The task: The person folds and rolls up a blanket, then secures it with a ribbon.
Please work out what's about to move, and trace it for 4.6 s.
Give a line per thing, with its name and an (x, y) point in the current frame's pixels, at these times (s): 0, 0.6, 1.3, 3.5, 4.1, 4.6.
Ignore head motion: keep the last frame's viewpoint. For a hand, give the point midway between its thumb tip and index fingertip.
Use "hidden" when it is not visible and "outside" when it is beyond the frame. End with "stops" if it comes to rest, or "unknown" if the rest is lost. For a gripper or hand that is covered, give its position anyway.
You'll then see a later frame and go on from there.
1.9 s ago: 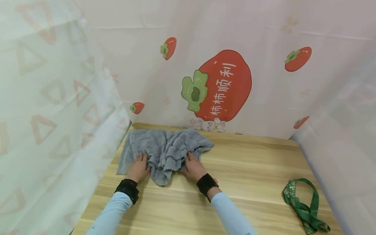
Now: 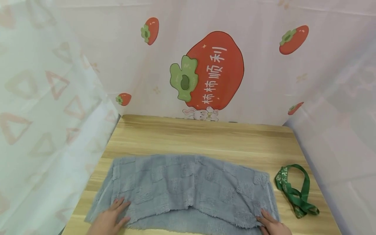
gray checkered blanket: (185, 189) (187, 190) (188, 173) (188, 172) (190, 174) (192, 180)
left hand: (127, 213) (114, 203) (112, 131) (103, 215) (92, 221) (82, 218)
right hand: (255, 226) (268, 215) (271, 137) (254, 229) (283, 233) (292, 232)

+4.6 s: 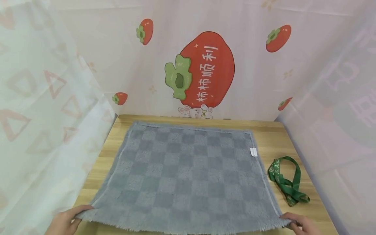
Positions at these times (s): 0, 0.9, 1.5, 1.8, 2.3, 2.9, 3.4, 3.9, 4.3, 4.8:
gray checkered blanket: (188, 174) (188, 151) (187, 150) (187, 150) (187, 150) (190, 162) (195, 166) (205, 168) (202, 169) (200, 170)
left hand: (82, 212) (115, 122) (143, 143) (145, 146) (145, 148) (148, 145) (160, 144) (182, 143) (190, 143) unknown
right hand: (282, 217) (263, 134) (229, 148) (226, 151) (225, 154) (223, 179) (224, 196) (207, 197) (188, 197) (208, 206)

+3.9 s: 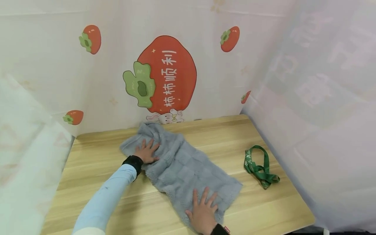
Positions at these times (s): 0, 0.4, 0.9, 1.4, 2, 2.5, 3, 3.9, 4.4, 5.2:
gray checkered blanket: (182, 173) (179, 175) (176, 176) (176, 175) (177, 176) (173, 193) (170, 198) (166, 168) (165, 164) (164, 164)
left hand: (156, 151) (163, 150) unknown
right hand: (187, 202) (168, 208) (188, 211) (194, 213) (201, 222) outside outside (186, 131) (175, 127) (174, 196)

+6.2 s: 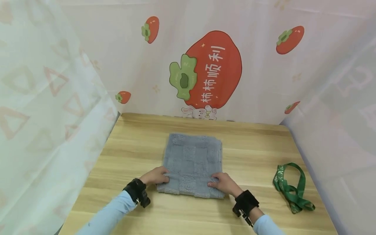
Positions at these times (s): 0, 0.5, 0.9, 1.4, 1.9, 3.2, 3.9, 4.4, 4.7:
gray checkered blanket: (192, 165) (193, 165) (193, 165) (193, 175) (193, 174) (193, 177) (192, 175) (197, 170) (199, 170)
left hand: (163, 181) (174, 184) (174, 181) (168, 194) (167, 178) (167, 170) (179, 172) (180, 176) (186, 178)
right hand: (206, 184) (204, 185) (202, 186) (210, 197) (210, 184) (214, 172) (200, 179) (204, 157) (205, 151)

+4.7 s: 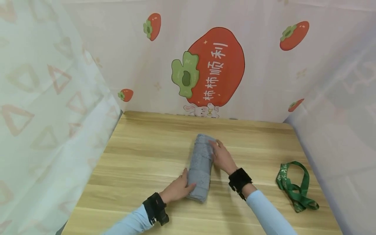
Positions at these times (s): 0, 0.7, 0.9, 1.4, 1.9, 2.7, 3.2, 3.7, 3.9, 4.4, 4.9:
gray checkered blanket: (201, 168) (199, 152) stops
green ribbon: (295, 188) (295, 188) (295, 188) (295, 188) (295, 188) (292, 180) (257, 161) (234, 127) (226, 123) (217, 124) (214, 139)
left hand: (188, 176) (191, 151) (192, 150) (193, 151) (170, 150) (166, 159) (240, 138) (211, 118) (184, 114) (130, 120) (106, 132)
right hand: (207, 149) (197, 143) (197, 142) (208, 140) (271, 151) (288, 159) (243, 136) (247, 135) (262, 135) (317, 133) (326, 149)

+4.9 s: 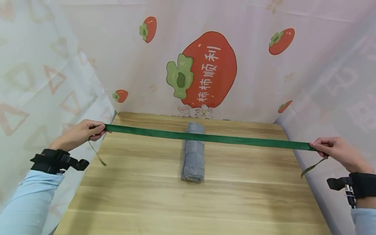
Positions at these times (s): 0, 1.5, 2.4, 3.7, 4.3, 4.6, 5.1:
gray checkered blanket: (194, 153) (194, 153) (194, 151) (247, 113) (199, 152) (198, 157) (198, 157)
green ribbon: (207, 138) (201, 155) (198, 156) (203, 146) (185, 152) (185, 152) (212, 152)
left hand: (101, 131) (109, 141) (187, 142) (179, 157) (173, 155) stops
right hand: (311, 148) (264, 151) (193, 145) (248, 110) (199, 143) (200, 147) (218, 150)

